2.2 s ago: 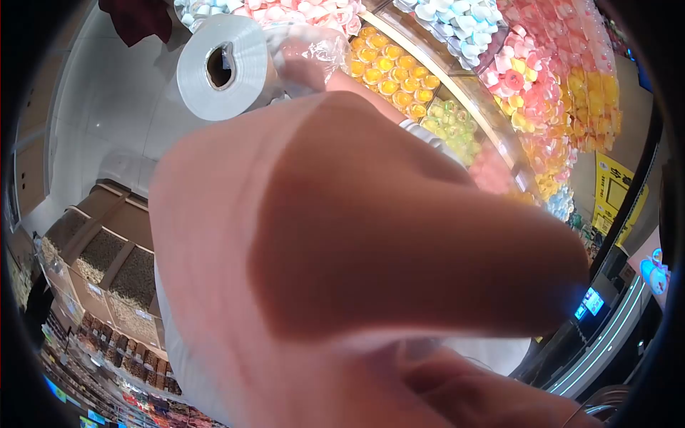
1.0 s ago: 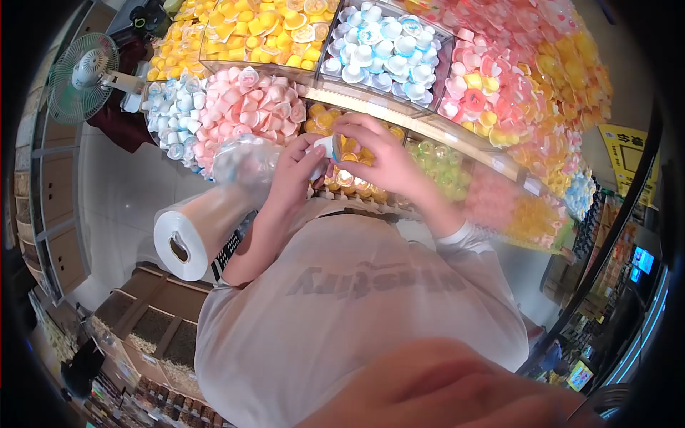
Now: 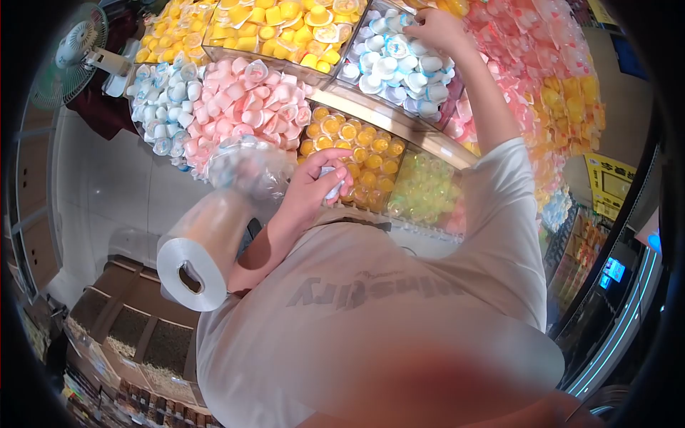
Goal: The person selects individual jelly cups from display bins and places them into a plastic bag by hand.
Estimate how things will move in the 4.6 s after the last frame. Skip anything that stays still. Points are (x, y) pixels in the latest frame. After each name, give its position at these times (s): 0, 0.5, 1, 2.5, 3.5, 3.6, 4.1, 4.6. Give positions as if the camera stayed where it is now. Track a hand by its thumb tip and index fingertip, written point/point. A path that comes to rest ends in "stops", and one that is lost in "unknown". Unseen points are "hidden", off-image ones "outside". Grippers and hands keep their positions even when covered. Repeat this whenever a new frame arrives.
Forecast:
blue and white jelly cup: (331, 183) (332, 182) (330, 183) (380, 177) (447, 82) (447, 82) hidden hidden
pale purple jelly cup: hidden hidden hidden hidden hidden hidden (396, 151) (305, 214)
left hand: (343, 170)/(350, 154) (343, 170)/(352, 155) (342, 172)/(350, 156) (372, 167)/(380, 151) (380, 184)/(385, 161) (381, 186)/(386, 163) (363, 184)/(362, 166) (301, 202)/(310, 195)
right hand: (408, 31)/(420, 30) (406, 29)/(418, 29) (405, 21)/(400, 14) (387, 188)/(391, 167) (453, 84)/(451, 86) (452, 84)/(451, 86) (407, 152)/(405, 146) (298, 204)/(288, 198)

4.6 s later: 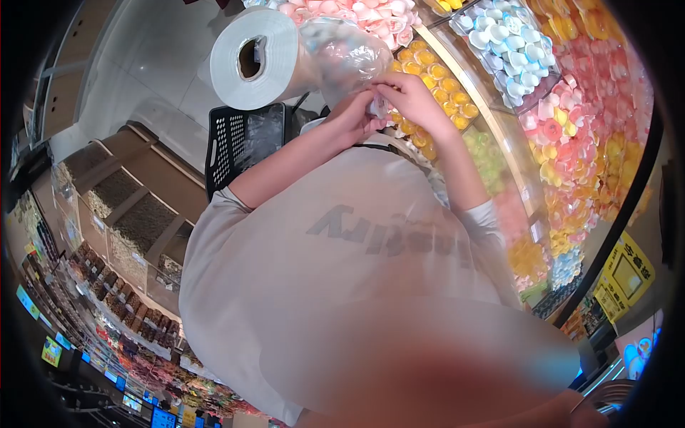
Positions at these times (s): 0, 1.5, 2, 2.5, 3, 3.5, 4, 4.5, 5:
pale purple jelly cup: (378, 105) (355, 89) (365, 93) (368, 128) (389, 129) (404, 121) (412, 126) (405, 123) (402, 124)
blue and white jelly cup: hidden hidden hidden (429, 91) (440, 116) (449, 115) (460, 119) (554, 81) (544, 79)
blue and white jelly cup: hidden hidden hidden (420, 112) (408, 126) (421, 120) (432, 123) (426, 117) (423, 117)
blue and white jelly cup: hidden hidden hidden hidden (405, 100) (418, 96) (427, 102) (418, 96) (415, 97)
clear plastic bag: (346, 56) (333, 37) (344, 41) (351, 54) stops
left hand: (380, 92)/(390, 93) (344, 75)/(347, 67) (360, 78)/(369, 76) (392, 107)/(401, 96) (410, 105)/(420, 114) (428, 102)/(437, 104) (441, 111)/(447, 105) (431, 105)/(440, 97) (427, 105)/(437, 96)
right hand: (380, 88)/(370, 81) (330, 38)/(332, 32) (339, 49)/(330, 39) (421, 90)/(422, 72) (425, 125)/(448, 98) (442, 119)/(450, 98) (459, 123)/(456, 121) (552, 84)/(552, 85) (542, 80)/(541, 85)

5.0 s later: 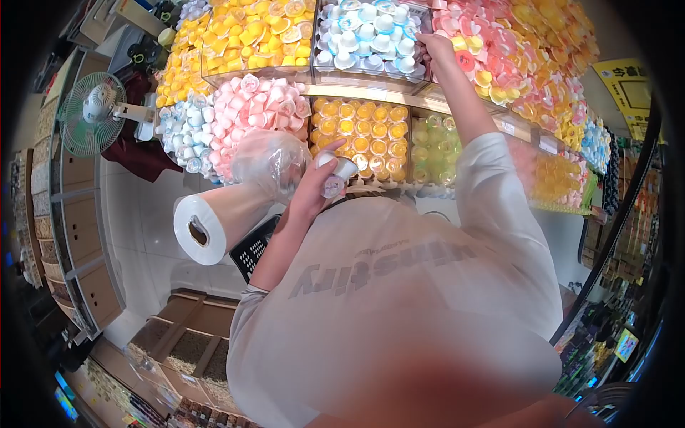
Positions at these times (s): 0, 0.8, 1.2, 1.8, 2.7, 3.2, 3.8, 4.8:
pale purple jelly cup: (333, 187) (333, 186) (326, 178) (335, 175) (330, 179) (333, 179) (341, 169) (344, 150)
blue and white jelly cup: (345, 168) (345, 169) (339, 159) (404, 75) (415, 13) (415, 14) hidden hidden
blue and white jelly cup: (325, 160) (324, 161) (323, 155) (336, 152) (330, 158) (333, 158) (329, 161) (327, 151)
left hand: (336, 160)/(343, 142) (333, 158)/(342, 143) (313, 148)/(333, 139) (329, 141)/(347, 132) (322, 150)/(336, 136) (327, 149)/(340, 137) (320, 152)/(339, 147) (329, 155)/(330, 139)
right hand: (414, 34)/(418, 38) (423, 36)/(422, 39) (345, 171)/(334, 150) (409, 70)/(402, 70) (404, 6)/(410, 16) (419, 11)/(422, 14) (340, 180)/(333, 151) (339, 163)/(339, 144)

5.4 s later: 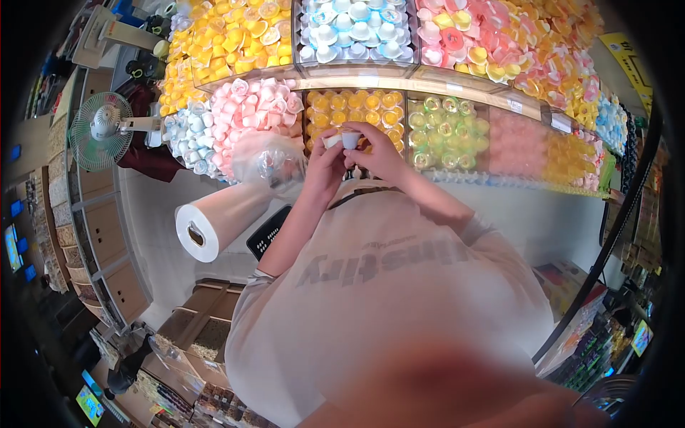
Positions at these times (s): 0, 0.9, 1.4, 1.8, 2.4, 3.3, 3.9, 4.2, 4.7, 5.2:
pale purple jelly cup: (350, 139) (388, 95) (393, 9) (396, 9) (431, 49) (369, 114) (325, 207) (316, 210) (303, 202) (334, 169)
blue and white jelly cup: (332, 140) (358, 102) (321, 28) (316, 31) hidden hidden hidden hidden hidden hidden
blue and white jelly cup: hidden hidden hidden hidden hidden hidden hidden hidden (278, 171) (342, 159)
left hand: (339, 144)/(336, 132) (373, 102)/(359, 95) (346, 30)/(324, 19) (334, 30)/(310, 27) (327, 19)/(312, 9) (368, 123)/(360, 102) (327, 194)/(333, 194) (318, 197)/(325, 197) (302, 183)/(310, 176) (331, 147)/(340, 138)
right hand: (349, 154)/(346, 128) (389, 103)/(387, 87) (390, 14)/(396, 1) (393, 14)/(400, 2) (427, 54)/(432, 40) (373, 122)/(370, 100) (261, 172)/(258, 171) (255, 175)/(253, 173) (288, 179)/(282, 172) (340, 172)/(338, 144)

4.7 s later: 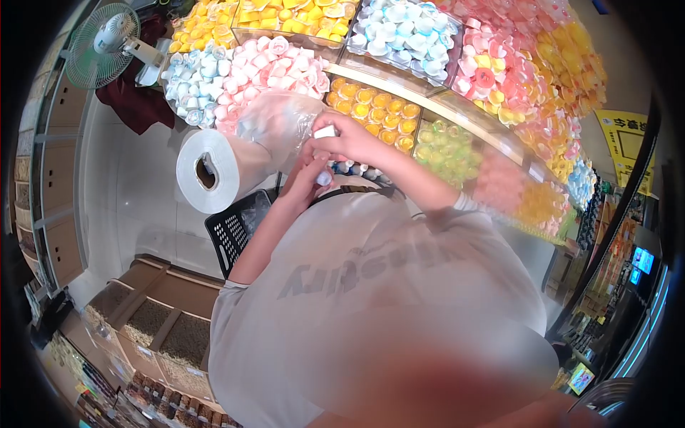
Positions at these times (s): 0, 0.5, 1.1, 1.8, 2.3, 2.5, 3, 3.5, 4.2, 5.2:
pale purple jelly cup: (323, 178) (374, 150) (388, 138) (381, 137) (386, 136) (387, 136) (391, 135) (385, 136) (388, 136) (376, 150)
blue and white jelly cup: (324, 133) (401, 140) (477, 56) (451, 37) (465, 38) (465, 38) hidden hidden hidden hidden
blue and white jelly cup: hidden (379, 124) (391, 118) (383, 116) (381, 117) (385, 105) (464, 40) (452, 23) (450, 24) hidden
left hand: (331, 157)/(336, 153) (380, 128)/(385, 124) (389, 116)/(392, 114) (381, 115)/(384, 114) (388, 116)/(376, 97) (387, 107)/(382, 94) (395, 111)/(395, 102) (389, 116)/(390, 106) (392, 117)/(393, 108) (384, 134)/(386, 126)
right hand: (319, 147)/(314, 138) (380, 154)/(387, 128) (464, 55)/(471, 50) (441, 41)/(452, 33) (398, 118)/(390, 103) (393, 118)/(393, 95) (461, 44)/(465, 39) (448, 26)/(452, 23) (444, 24)/(447, 23) (471, 18)/(463, 20)

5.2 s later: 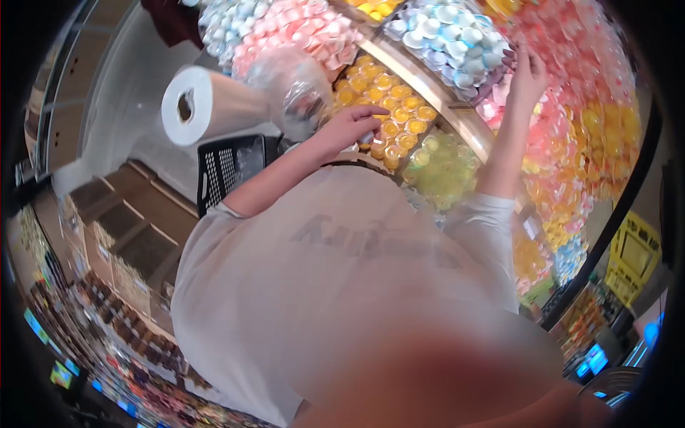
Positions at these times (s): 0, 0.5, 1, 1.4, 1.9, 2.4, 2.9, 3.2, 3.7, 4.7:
pale purple jelly cup: (366, 136) (347, 140) (329, 144) (314, 148) (305, 130) (306, 131) (307, 130) (307, 127) hidden hidden
blue and white jelly cup: hidden hidden hidden hidden (470, 21) outside outside outside hidden hidden
clear plastic bag: (291, 88) (293, 85) (278, 85) stops
left hand: (379, 123)/(386, 116) (328, 146)/(327, 155) (322, 145)/(323, 151) (328, 130)/(331, 138) (312, 114)/(311, 115) (314, 111)/(315, 117) (314, 110)/(315, 114) (315, 108)/(316, 112) (305, 97)/(306, 101) (282, 89)/(284, 69)
right hand: (521, 47)/(512, 45) (268, 92)/(261, 84) (265, 82)/(255, 73) (287, 94)/(280, 88) (460, 18)/(475, 18) (454, 1)/outside outside (449, 2)/outside (327, 99)/(337, 99) (261, 93)/(258, 93)

